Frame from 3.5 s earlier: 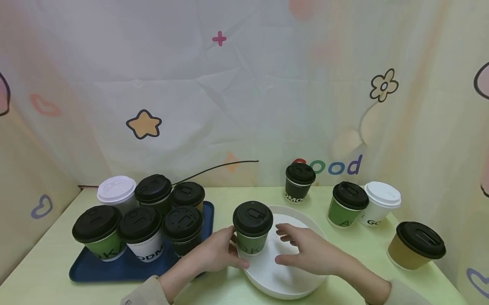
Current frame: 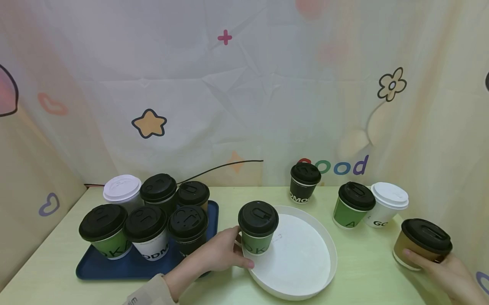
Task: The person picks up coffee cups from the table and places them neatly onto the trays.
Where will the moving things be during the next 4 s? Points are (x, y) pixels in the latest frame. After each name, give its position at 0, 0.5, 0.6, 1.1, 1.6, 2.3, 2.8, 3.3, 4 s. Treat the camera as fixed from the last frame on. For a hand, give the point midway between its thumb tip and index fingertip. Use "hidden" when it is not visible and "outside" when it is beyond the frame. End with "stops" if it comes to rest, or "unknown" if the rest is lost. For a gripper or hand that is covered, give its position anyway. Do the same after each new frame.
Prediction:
brown cup with black lid: (422, 243) (410, 239) (404, 238) (364, 230) (324, 222) (297, 218) (289, 213) (284, 212) (282, 213)
right hand: (404, 236) (396, 233) (391, 232) (351, 228) (316, 222) (291, 219) (283, 214) (277, 213) (287, 215)

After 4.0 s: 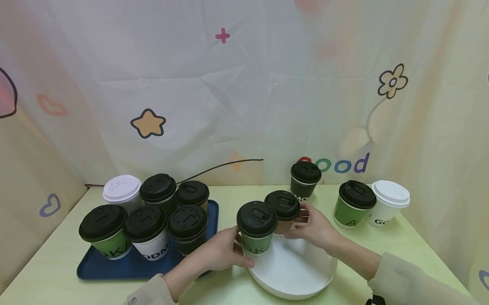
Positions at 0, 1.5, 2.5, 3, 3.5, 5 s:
green cup with black lid: (355, 203) (354, 203) (343, 199) (332, 205) (321, 219) (317, 218)
right hand: (288, 215) (346, 201) (332, 196) (322, 202) (315, 215) (326, 215)

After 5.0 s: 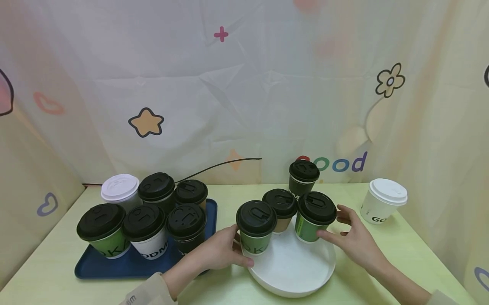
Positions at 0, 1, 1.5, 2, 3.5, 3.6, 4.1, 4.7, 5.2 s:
brown cup with black lid: (280, 210) (280, 210) (278, 211) (270, 211) (260, 231) stops
green cup with black lid: (315, 217) (315, 217) (314, 216) (303, 209) (277, 202) stops
round white tray: (290, 251) (290, 251) (290, 251) (290, 250) (317, 249) stops
green cup with black lid: (256, 229) (256, 229) (256, 230) (260, 241) (287, 260) stops
left hand: (254, 240) (254, 240) (249, 238) (241, 227) (252, 235) stops
right hand: (324, 213) (362, 215) (325, 235) (319, 221) (320, 204) (331, 201) (375, 210) (378, 196) (374, 191)

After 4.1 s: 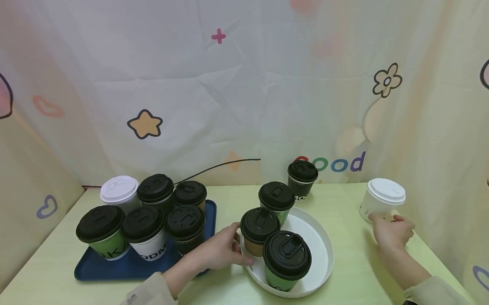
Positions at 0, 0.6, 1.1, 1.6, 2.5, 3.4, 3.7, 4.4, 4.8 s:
white cup with white lid: (383, 201) (382, 200) (383, 199) (359, 192) (317, 210) (312, 215) stops
right hand: (373, 210) (377, 195) (372, 191) (346, 185) (313, 203) (310, 209) (309, 209) (321, 209) (318, 192)

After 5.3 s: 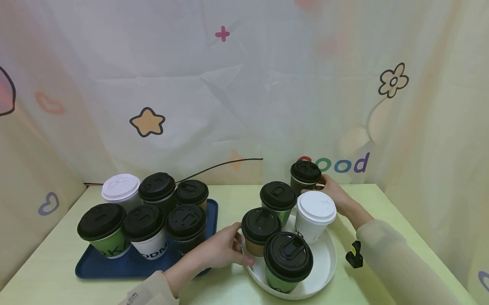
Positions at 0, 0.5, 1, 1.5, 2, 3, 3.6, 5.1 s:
black cup with white lettering: (305, 179) (305, 179) (319, 180) (330, 188) (344, 199) (360, 239) (339, 243) hidden
right hand: (307, 182) (302, 178) (313, 178) (324, 188) (336, 196) (357, 236) (337, 241) unknown

